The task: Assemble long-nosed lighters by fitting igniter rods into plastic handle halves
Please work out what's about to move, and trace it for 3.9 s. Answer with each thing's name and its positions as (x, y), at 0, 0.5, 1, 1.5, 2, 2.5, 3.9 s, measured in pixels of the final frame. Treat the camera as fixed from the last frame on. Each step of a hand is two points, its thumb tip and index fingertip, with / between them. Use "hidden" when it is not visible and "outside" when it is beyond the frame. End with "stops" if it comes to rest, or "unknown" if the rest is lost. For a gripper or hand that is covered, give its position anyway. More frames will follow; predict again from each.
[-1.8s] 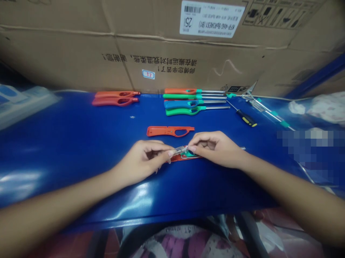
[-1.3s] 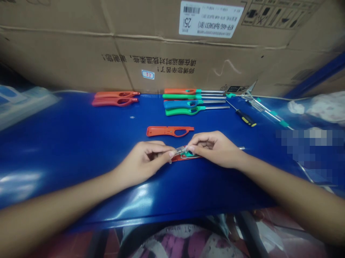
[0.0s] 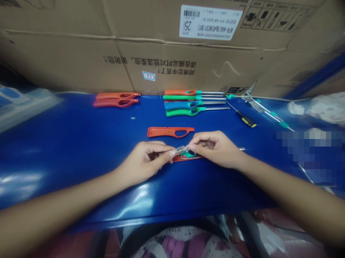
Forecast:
clear plastic fuel tank: (178, 151) (178, 152) (172, 156) (171, 157) (172, 158) (171, 158) hidden
left hand: (177, 154)/(179, 158) (177, 155)/(180, 157) (169, 157)/(170, 159) (169, 161)/(172, 158) (169, 162)/(175, 161) (168, 161)/(172, 162) (162, 166)/(189, 161)
right hand: (187, 149)/(188, 150) (189, 149)/(189, 152) (193, 156)/(186, 149) (192, 166)/(178, 154) (189, 162)/(179, 154) (193, 169)/(176, 160) (194, 156)/(194, 157)

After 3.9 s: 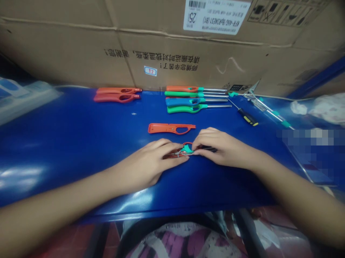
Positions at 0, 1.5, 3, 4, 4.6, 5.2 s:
left hand: (162, 163)/(190, 157) (164, 162)/(189, 155) (166, 160)/(191, 153) (166, 160)/(191, 154) (165, 159)/(191, 153) (168, 157)/(189, 152)
right hand: (195, 153)/(195, 154) (196, 152)/(194, 153) (201, 150)/(196, 152) (196, 153)/(194, 151) (196, 151)/(193, 153) (203, 132)/(190, 129)

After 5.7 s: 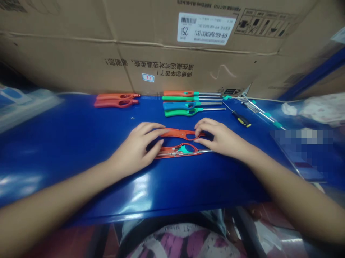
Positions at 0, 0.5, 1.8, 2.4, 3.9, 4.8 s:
orange handle cover half: (177, 134) (179, 139) (172, 134) (170, 137) (166, 136) (166, 136)
left hand: (163, 142)/(171, 133) (166, 149)/(178, 137) (156, 135)/(166, 129) (173, 157)/(181, 154) (171, 160)/(184, 156) (175, 163)/(184, 158)
right hand: (196, 139)/(197, 138) (194, 138)/(196, 136) (193, 150)/(182, 131) (193, 152)/(182, 136) (190, 154)/(182, 153) (194, 155)/(192, 157)

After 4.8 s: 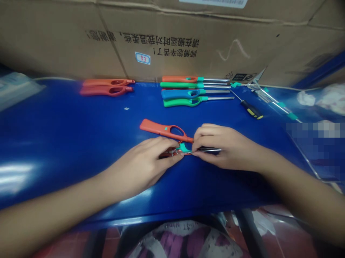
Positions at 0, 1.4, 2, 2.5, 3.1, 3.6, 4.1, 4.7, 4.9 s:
orange handle cover half: (165, 130) (165, 130) (165, 130) (165, 130) (165, 130) (165, 131) (174, 129) (176, 149) (176, 149)
left hand: (176, 163)/(186, 156) (175, 160)/(188, 156) (172, 159)/(188, 155) (172, 159)/(187, 157) (173, 159)/(187, 156) (162, 137)/(171, 125) (162, 138)/(172, 125) (165, 158)/(173, 147) (166, 158)/(173, 147)
right hand: (198, 152)/(195, 155) (197, 150)/(197, 154) (197, 150)/(197, 155) (196, 151)/(196, 155) (196, 150)/(191, 148) (190, 139)/(192, 138) (202, 132)/(203, 132) (209, 152)/(208, 151) (209, 152)/(208, 152)

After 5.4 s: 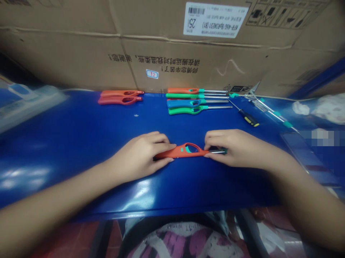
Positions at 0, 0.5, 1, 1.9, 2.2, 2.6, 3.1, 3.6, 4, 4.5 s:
orange handle cover half: (180, 150) (180, 151) (180, 150) (180, 147) (180, 147) (180, 144) (179, 141) (180, 157) (180, 150) (180, 145)
orange lighter body with green trigger and metal rod: (181, 155) (181, 155) (181, 155) (180, 151) (180, 150) (181, 147) (179, 145) (181, 160) (180, 153) (180, 148)
left hand: (169, 158)/(177, 149) (171, 158)/(177, 151) (173, 158)/(178, 150) (172, 155)/(175, 145) (174, 155)/(175, 148) (175, 153)/(176, 146) (175, 136)/(172, 148) (179, 167)/(182, 153) (177, 160)/(178, 153) (173, 153)/(176, 145)
right hand: (209, 154)/(209, 155) (206, 155)/(207, 154) (206, 154)/(207, 152) (200, 152)/(207, 148) (200, 151)/(206, 150) (201, 144)/(203, 143) (190, 154)/(184, 133) (195, 163)/(185, 154) (194, 156)/(190, 147) (201, 146)/(200, 143)

